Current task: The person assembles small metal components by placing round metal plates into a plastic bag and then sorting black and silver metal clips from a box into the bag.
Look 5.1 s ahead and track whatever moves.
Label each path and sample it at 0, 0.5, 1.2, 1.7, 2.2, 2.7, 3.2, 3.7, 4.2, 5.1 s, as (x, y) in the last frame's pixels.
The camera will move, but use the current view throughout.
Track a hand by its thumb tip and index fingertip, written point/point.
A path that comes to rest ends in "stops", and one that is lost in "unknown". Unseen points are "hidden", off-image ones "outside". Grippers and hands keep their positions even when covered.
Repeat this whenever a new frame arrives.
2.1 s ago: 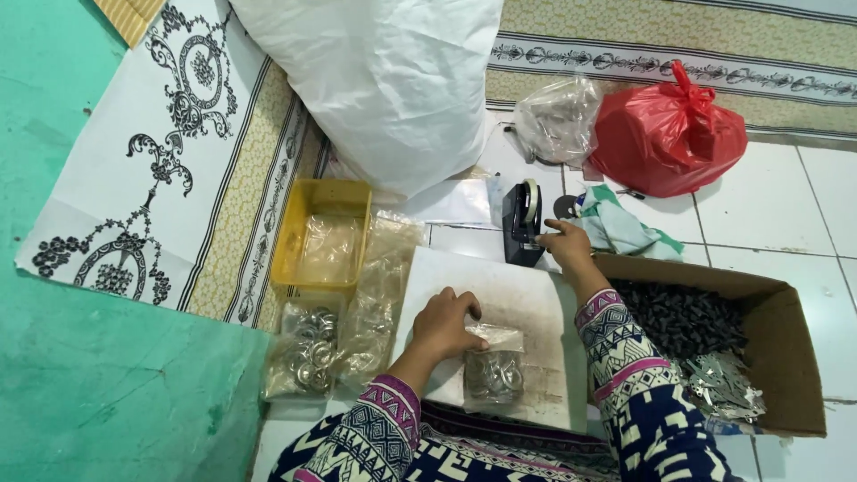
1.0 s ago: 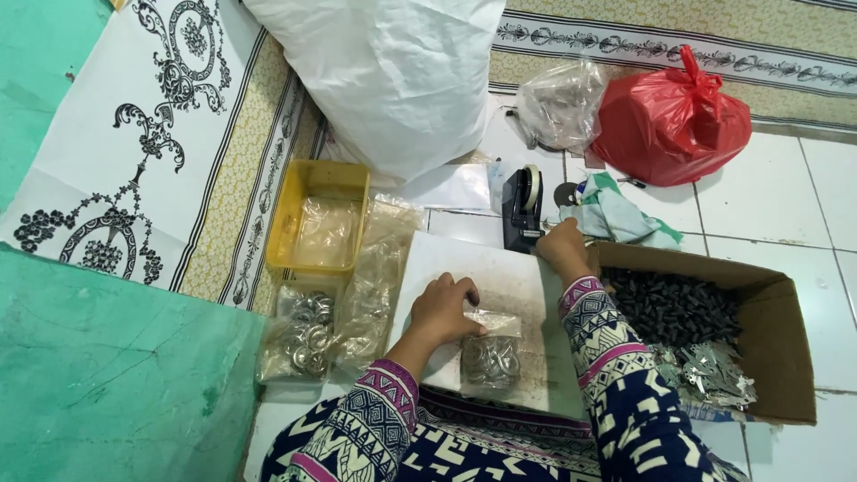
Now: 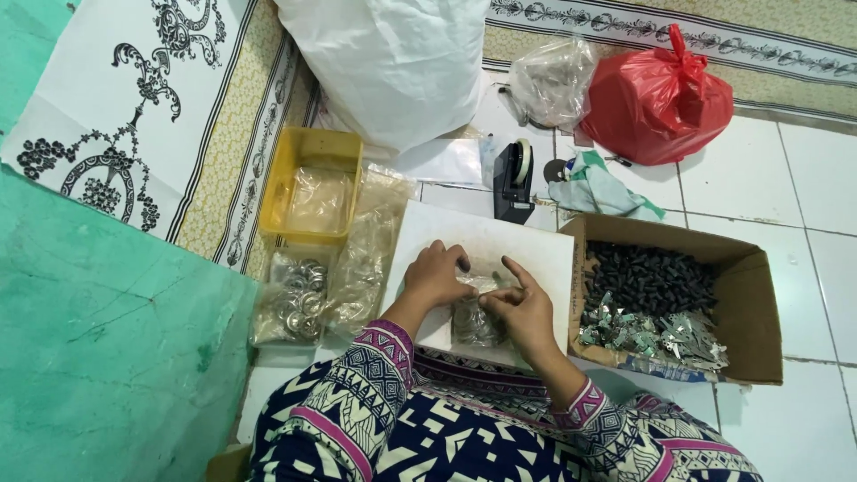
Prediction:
clear plastic bag of round metal plates: (478, 316) (478, 315) (476, 319) (498, 302) (477, 300) (489, 293) (487, 278) (331, 258) (306, 265) (302, 275)
left hand: (472, 292)/(462, 270) (468, 295)/(462, 272) (478, 301)/(473, 277) (488, 291)/(493, 286) (477, 298)/(450, 288) (504, 295)/(481, 278) (490, 291)/(470, 262) (303, 255)/(267, 245) (267, 273)/(250, 267) (271, 277)/(272, 256)
right hand: (481, 306)/(504, 261) (479, 303)/(494, 253) (489, 327)/(509, 293) (510, 325)/(526, 298) (501, 308)/(511, 298) (510, 306)/(520, 289) (503, 290)/(506, 292) (326, 262)/(339, 254) (315, 264)/(316, 241) (330, 276)/(316, 257)

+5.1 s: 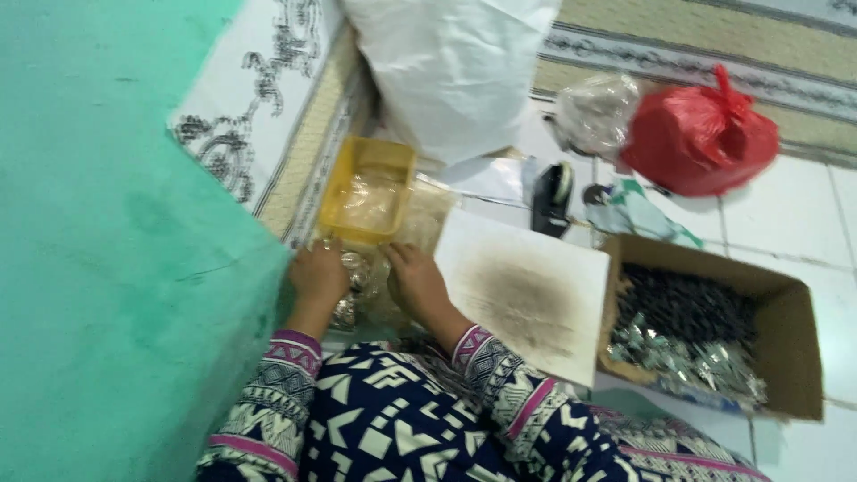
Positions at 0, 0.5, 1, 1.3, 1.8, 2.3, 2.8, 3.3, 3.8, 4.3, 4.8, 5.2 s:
handful of silver metal clips: hidden hidden hidden (649, 344) (660, 348) (651, 345) (648, 346) (658, 349) (652, 347) (658, 334) (541, 300) (534, 292)
left hand: (334, 265)/(336, 247) (576, 276)/(579, 258) (655, 343)/(658, 336) (631, 333)/(631, 325) (661, 355)/(665, 332) (658, 357)/(654, 338) (658, 342)/(658, 335) (666, 342)/(664, 336) (660, 340)/(660, 330) (671, 337)/(670, 320) (542, 308)/(539, 290) (537, 296)/(530, 286)
right hand: (392, 266)/(382, 248) (694, 323)/(698, 303) (685, 361)/(688, 347) (678, 361)/(678, 345) (686, 359)/(685, 344) (677, 361)/(676, 351) (672, 353)/(671, 348) (686, 350)/(681, 344) (680, 349)/(673, 337) (678, 342)/(680, 329) (555, 309)/(558, 295) (543, 303)/(545, 286)

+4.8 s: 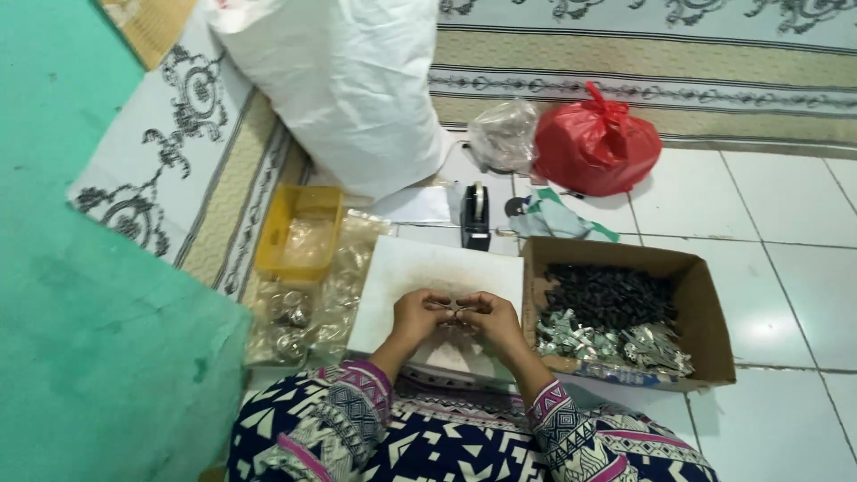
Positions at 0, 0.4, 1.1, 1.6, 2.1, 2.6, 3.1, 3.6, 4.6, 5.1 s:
handful of silver metal clips: hidden hidden hidden hidden (612, 351) (602, 348) (610, 340) (609, 334) (574, 312) (447, 315)
left hand: (448, 318)/(445, 302) (446, 308)/(440, 300) (432, 303)/(438, 289) (535, 325)/(545, 315) (604, 357)/(600, 339) (598, 347)/(596, 344) (602, 340)/(599, 330) (605, 337)/(598, 324) (568, 320)/(561, 306) (446, 326)/(440, 312)
right hand: (456, 317)/(459, 303) (448, 313)/(449, 297) (447, 332)/(449, 299) (602, 342)/(598, 323) (619, 363)/(610, 340) (612, 353)/(609, 347) (619, 339)/(620, 334) (622, 337)/(622, 332) (579, 322)/(580, 315) (455, 322)/(455, 316)

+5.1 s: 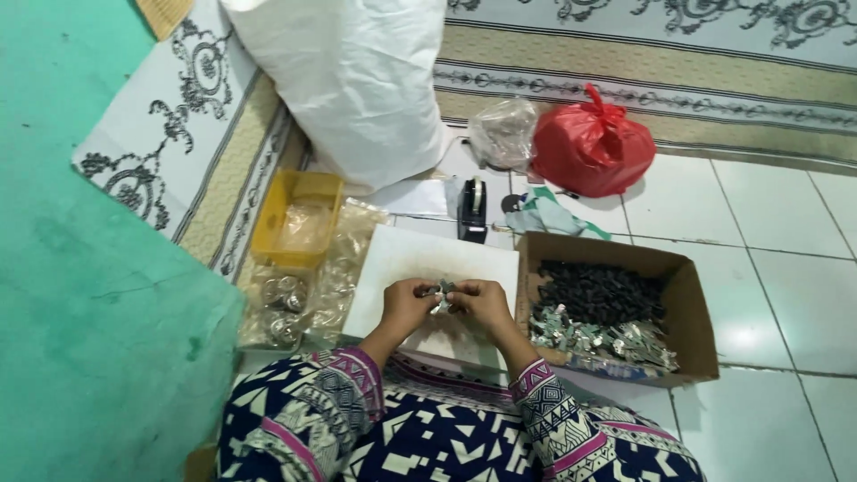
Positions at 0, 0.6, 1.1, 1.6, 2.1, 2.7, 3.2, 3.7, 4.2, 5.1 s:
handful of silver metal clips: hidden hidden hidden (597, 334) (589, 328) (593, 325) (593, 308) (459, 288) (440, 294) hidden
left hand: (440, 303)/(435, 289) (411, 290)/(411, 284) (484, 304)/(494, 294) (585, 337)/(594, 331) (585, 337)/(582, 330) (591, 327)/(585, 321) (587, 308)/(583, 301) (455, 290)/(448, 279) (426, 288)/(425, 278) (602, 339)/(611, 333)
right hand: (450, 299)/(450, 294) (450, 302)/(443, 289) (563, 303)/(560, 286) (603, 349)/(602, 335) (593, 350)/(589, 339) (600, 333)/(597, 320) (598, 314)/(601, 300) (464, 294)/(465, 276) (463, 297)/(454, 284) (612, 338)/(610, 328)

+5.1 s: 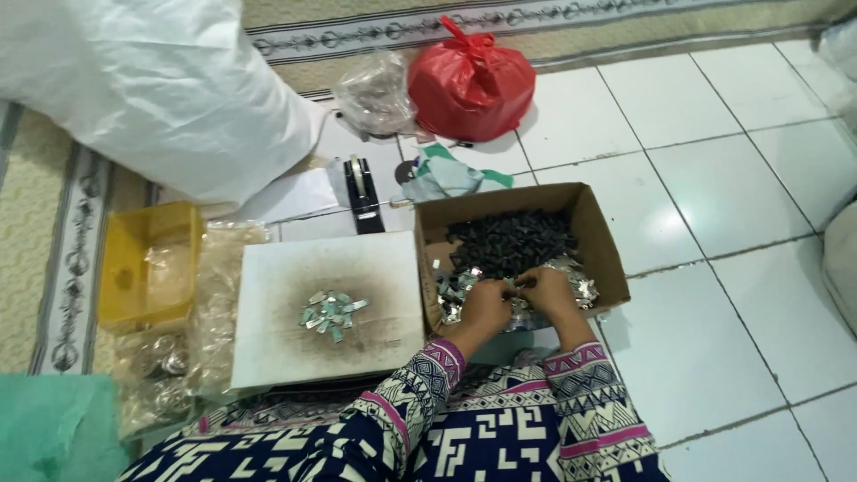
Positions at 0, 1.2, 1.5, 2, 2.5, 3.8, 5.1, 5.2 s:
handful of silver metal clips: (516, 293) (507, 281) (510, 279) (512, 280) (511, 274) (328, 306) hidden hidden
left hand: (504, 302)/(513, 293) (501, 293)/(497, 277) (512, 286)/(504, 272) (508, 284)/(500, 276) (508, 272)/(500, 269) (329, 308)/(322, 297) (488, 299)/(499, 284) (502, 301)/(511, 290)
right hand: (521, 294)/(519, 283) (516, 281)/(513, 271) (516, 278)/(513, 265) (514, 275)/(518, 256) (515, 269)/(518, 250) (330, 312)/(335, 293) (538, 286)/(533, 273) (534, 291)/(530, 279)

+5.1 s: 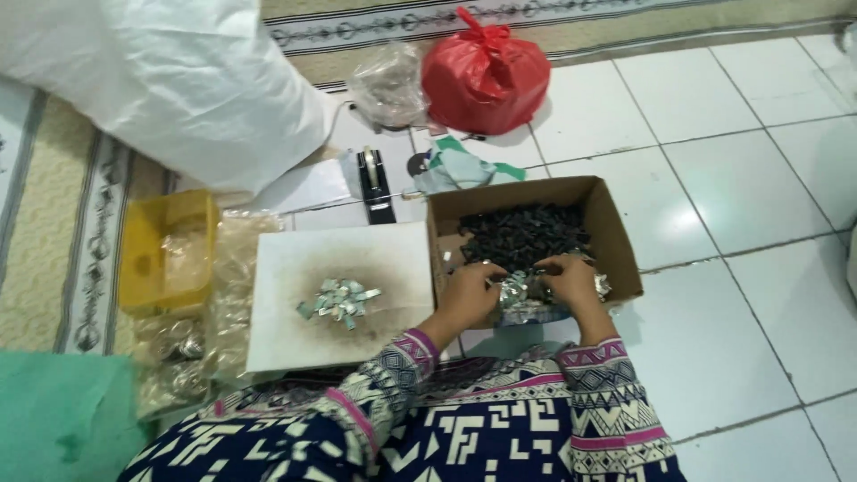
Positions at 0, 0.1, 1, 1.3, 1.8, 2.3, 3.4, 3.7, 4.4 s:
handful of silver metal clips: hidden (528, 284) (516, 278) (516, 271) (522, 257) (414, 257) (328, 289) hidden hidden
left hand: (494, 288)/(505, 274) (507, 291)/(516, 280) (511, 286)/(509, 279) (511, 270)/(507, 266) (517, 264)/(512, 257) (410, 266)/(403, 255) (311, 295)/(313, 280) (324, 284)/(328, 269) (509, 295)/(515, 287)
right hand: (543, 277)/(539, 265) (540, 283)/(536, 271) (522, 292)/(517, 286) (522, 273)/(522, 268) (526, 261)/(529, 251) (417, 264)/(421, 246) (351, 296)/(348, 282) (390, 278)/(386, 261) (533, 283)/(530, 273)

